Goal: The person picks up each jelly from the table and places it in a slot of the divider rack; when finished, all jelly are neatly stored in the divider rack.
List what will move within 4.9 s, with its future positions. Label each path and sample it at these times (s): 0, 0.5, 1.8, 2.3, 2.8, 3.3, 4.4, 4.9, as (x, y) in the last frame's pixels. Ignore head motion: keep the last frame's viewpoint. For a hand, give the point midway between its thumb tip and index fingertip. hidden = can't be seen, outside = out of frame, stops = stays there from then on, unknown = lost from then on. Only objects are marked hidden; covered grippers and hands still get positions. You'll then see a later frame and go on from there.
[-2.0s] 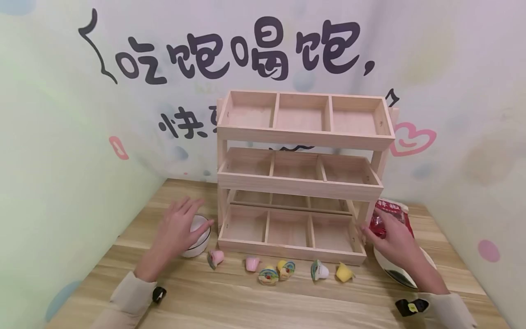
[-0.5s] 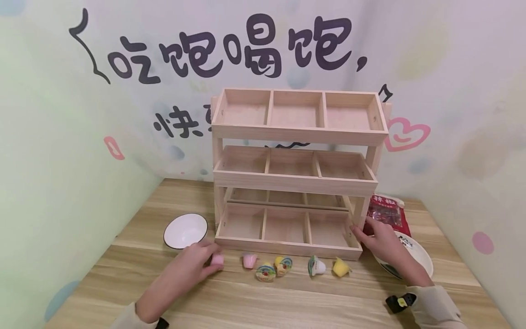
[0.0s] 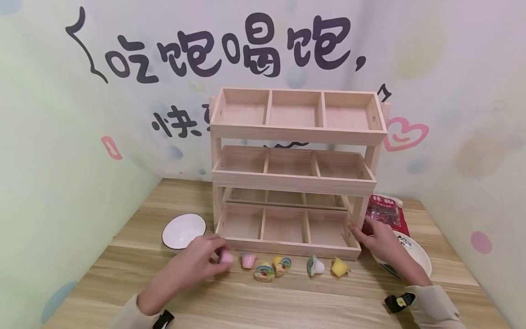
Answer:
pink jelly cup: (225, 257) (237, 232) (236, 226) (233, 224) (233, 225) (234, 221) (230, 223) (230, 223)
left hand: (229, 257) (243, 232) (242, 227) (236, 227) (232, 228) (241, 224) (250, 262) (249, 262)

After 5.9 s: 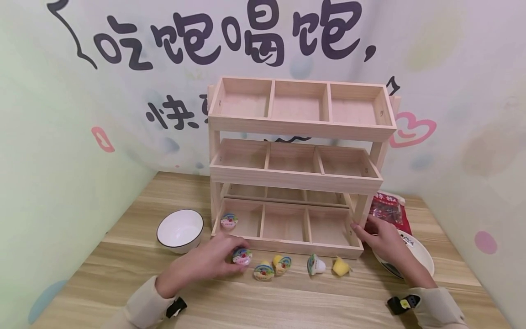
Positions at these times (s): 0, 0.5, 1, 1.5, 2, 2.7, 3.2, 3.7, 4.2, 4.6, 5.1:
pink jelly cup: (242, 258) (246, 255) (243, 227) (247, 218) stops
left hand: (246, 259) (251, 257) (248, 228) (251, 220) (248, 223) (248, 223) (249, 223) (251, 220) (267, 240) (269, 270) (270, 265)

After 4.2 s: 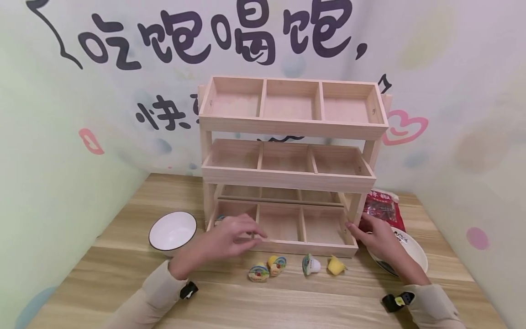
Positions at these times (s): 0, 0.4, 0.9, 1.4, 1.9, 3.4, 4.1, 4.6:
orange jelly cup: (258, 273) (260, 270) (261, 270) (259, 267) (262, 265) (267, 224) stops
left hand: (261, 241) (263, 271) (265, 266) (265, 269) (268, 266) (271, 228) stops

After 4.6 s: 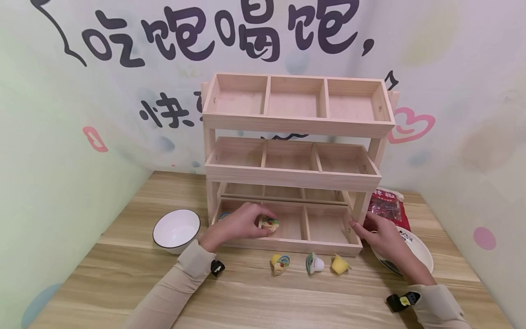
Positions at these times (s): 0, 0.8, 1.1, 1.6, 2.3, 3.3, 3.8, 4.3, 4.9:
orange jelly cup: (280, 263) (280, 263) (280, 263) (280, 264) (283, 262) (288, 251) (293, 227) (291, 225) (289, 226)
left hand: (273, 227) (275, 226) (284, 244) (282, 269) (287, 266) (291, 253) (296, 229) (294, 226) (292, 227)

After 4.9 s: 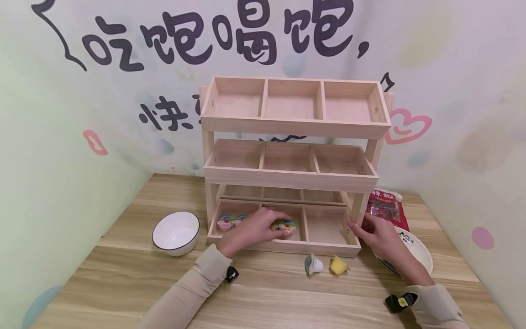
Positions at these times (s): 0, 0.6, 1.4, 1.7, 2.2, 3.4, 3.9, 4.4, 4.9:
white jelly cup: (314, 265) (314, 265) (314, 265) (314, 265) (316, 265) (312, 275) (311, 273) (318, 259) (324, 231)
left hand: (291, 228) (290, 229) (291, 227) (297, 232) (317, 264) (317, 279) (318, 277) (323, 260) (329, 232)

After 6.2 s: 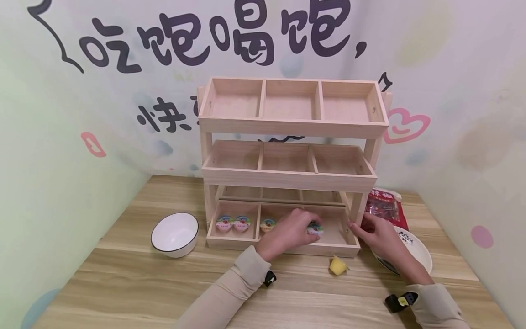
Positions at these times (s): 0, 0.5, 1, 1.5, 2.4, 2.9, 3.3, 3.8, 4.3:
yellow jelly cup: (338, 266) (338, 266) (338, 266) (336, 267) (336, 272) (344, 255) (342, 236) (338, 232) (333, 232)
left hand: (319, 232) (319, 234) (339, 253) (336, 267) (342, 275) (351, 256) (348, 237) (342, 234) (338, 235)

